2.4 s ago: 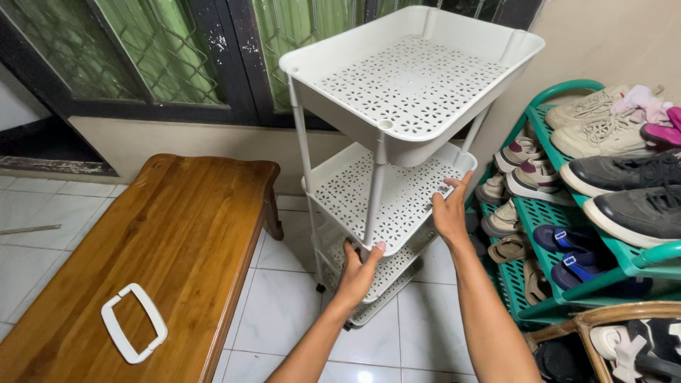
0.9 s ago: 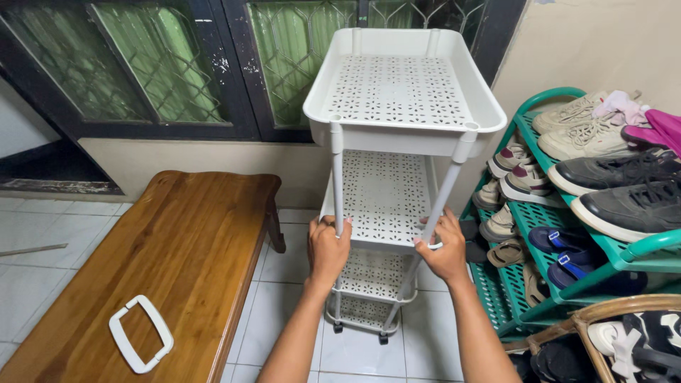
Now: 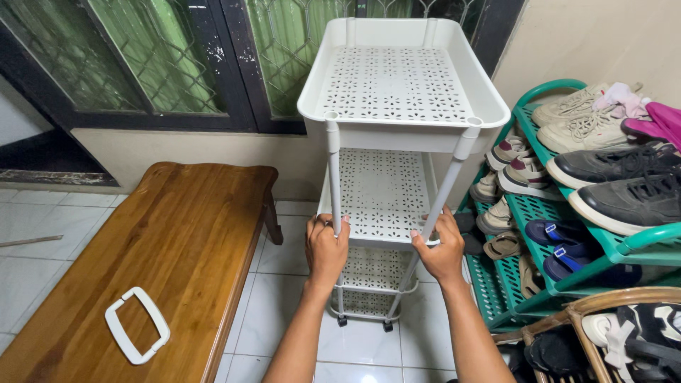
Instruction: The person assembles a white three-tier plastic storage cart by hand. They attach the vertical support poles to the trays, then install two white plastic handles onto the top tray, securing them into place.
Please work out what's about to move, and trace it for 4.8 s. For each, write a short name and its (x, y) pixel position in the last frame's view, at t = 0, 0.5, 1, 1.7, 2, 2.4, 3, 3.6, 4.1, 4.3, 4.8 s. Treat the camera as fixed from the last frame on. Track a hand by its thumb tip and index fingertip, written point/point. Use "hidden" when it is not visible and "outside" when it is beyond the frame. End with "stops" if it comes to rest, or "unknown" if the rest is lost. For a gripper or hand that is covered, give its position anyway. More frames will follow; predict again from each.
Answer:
white plastic handle: (155, 313) (155, 313) (155, 313) (155, 313) (152, 303) (158, 298) (178, 296) (177, 306) (194, 305) (177, 295) (130, 275)
left hand: (347, 221)/(342, 225) (351, 222)/(345, 221) (321, 243)/(306, 218) (174, 348)/(157, 335) (162, 350)/(149, 345) (154, 355)/(144, 354) (164, 348)/(147, 344) (190, 340)/(178, 337) (181, 343)/(169, 334) (161, 340)/(149, 331) (86, 310)/(74, 292)
right hand: (415, 233)/(425, 222) (416, 233)/(426, 224) (341, 274)/(340, 253) (190, 325)/(180, 305) (177, 336)/(169, 316) (180, 336)/(178, 317) (188, 336)/(183, 321) (211, 307)/(207, 301) (209, 272)/(211, 259) (201, 262)/(202, 255) (177, 235)/(170, 222)

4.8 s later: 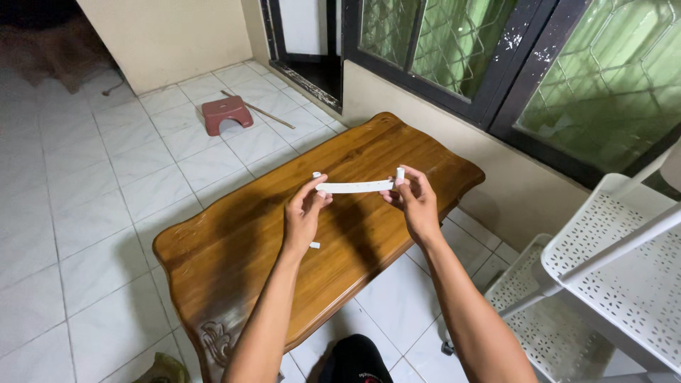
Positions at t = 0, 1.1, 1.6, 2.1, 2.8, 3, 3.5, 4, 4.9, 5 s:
white plastic handle: (356, 187) (379, 194) (404, 196) (470, 187) outside outside outside outside outside outside
left hand: (325, 192)/(325, 175) (335, 196)/(338, 181) (359, 199)/(362, 186) (415, 189)/(419, 174) (603, 110)/(618, 85) outside outside outside outside outside
right hand: (401, 181)/(401, 167) (418, 203)/(409, 197) (441, 208)/(435, 197) (517, 209)/(516, 192) outside outside outside outside outside outside

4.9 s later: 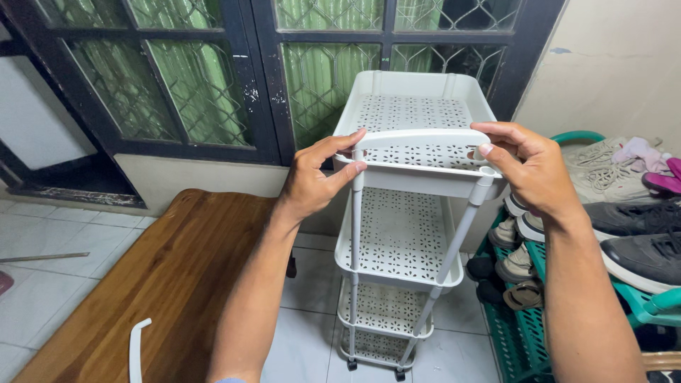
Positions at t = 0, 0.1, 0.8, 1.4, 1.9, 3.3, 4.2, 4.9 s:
white plastic handle: (421, 136) (424, 136) (421, 135) (424, 140) (421, 141) (425, 147) stops
left hand: (364, 167)/(364, 130) (364, 166)/(363, 129) (364, 153)/(368, 124) (364, 151)/(368, 124) (364, 154)/(366, 122) (376, 171)/(369, 130) stops
right hand: (484, 149)/(475, 128) (484, 148)/(477, 127) (481, 149)/(473, 129) (494, 153)/(485, 135) (482, 184)/(490, 142) (467, 182)/(497, 153) stops

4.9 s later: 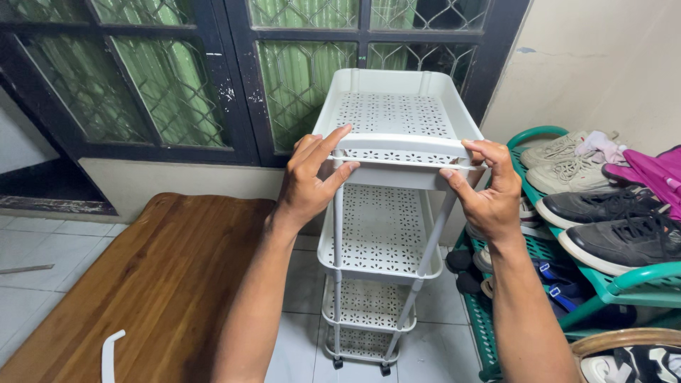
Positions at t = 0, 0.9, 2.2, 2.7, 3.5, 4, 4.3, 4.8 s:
white plastic handle: (402, 143) (400, 145) (445, 149) (396, 143) (394, 140) (401, 140) (404, 141) (404, 145)
left hand: (355, 168)/(346, 129) (370, 120)/(370, 93) (464, 114)/(454, 97) (358, 168)/(343, 132) (367, 165)/(342, 136) (361, 163)/(345, 126) (353, 167)/(329, 126) (362, 205)/(346, 224)
right hand: (441, 173)/(466, 145) (441, 175)/(468, 146) (439, 178)/(478, 144) (457, 149)/(459, 136) (431, 95)/(407, 111) (458, 213)/(461, 201) (433, 234)/(419, 245) (420, 233)/(421, 253)

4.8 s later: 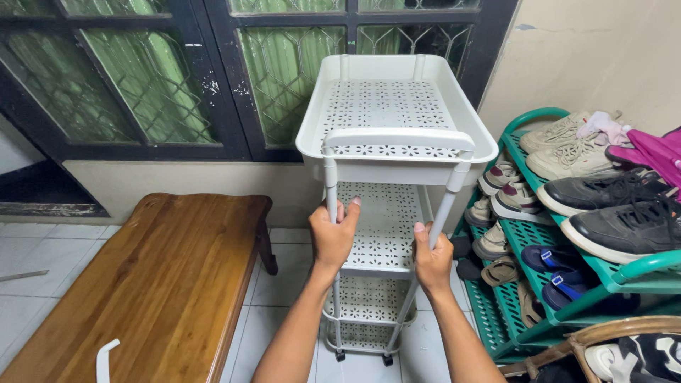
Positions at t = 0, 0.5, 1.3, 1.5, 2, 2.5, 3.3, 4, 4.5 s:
white plastic handle: (399, 136) (398, 139) (394, 132) (394, 132) (396, 134) (402, 134) (447, 130) (487, 118) (498, 116)
left hand: (357, 202)/(340, 222) (355, 212)/(335, 228) (323, 219)/(312, 209) (322, 221)/(319, 205) (323, 221)/(324, 208) (325, 224)/(327, 213) (333, 242)/(325, 225) (365, 255)/(339, 242) (361, 251)/(325, 247)
right hand: (419, 227)/(421, 247) (417, 225)/(420, 247) (373, 305)/(399, 293) (376, 294)/(408, 282) (367, 286)/(404, 279) (365, 267)/(406, 274) (380, 265)/(423, 274) (424, 255)/(443, 243) (430, 250)/(444, 236)

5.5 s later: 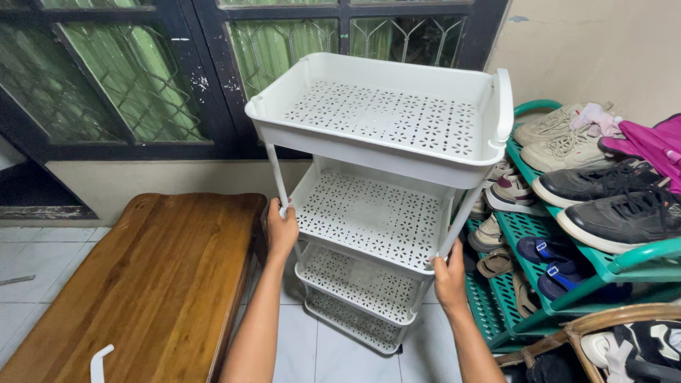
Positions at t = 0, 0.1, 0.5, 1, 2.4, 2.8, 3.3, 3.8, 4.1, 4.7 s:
white tiered plastic storage cart: (370, 207) (372, 210) (374, 214) (374, 204) (378, 209) (383, 203) (388, 211) stops
white plastic handle: (505, 102) (506, 98) (511, 101) (484, 69) (448, 41) (416, 39) (392, 43) (380, 40) (385, 38) (385, 36)
left hand: (290, 207)/(287, 201) (291, 209)/(287, 204) (290, 233)/(285, 227) (305, 244)/(297, 240) (331, 243)/(289, 212) (345, 250)/(331, 237) (353, 265)/(339, 256) (352, 265)/(341, 257) (349, 256)/(341, 252) (349, 256)/(342, 254)
right hand: (435, 256)/(445, 230) (439, 254)/(448, 226) (448, 259)/(456, 227) (457, 220)/(453, 205) (413, 233)/(433, 208) (435, 211)/(434, 193) (432, 206)/(434, 195) (414, 250)/(419, 251) stops

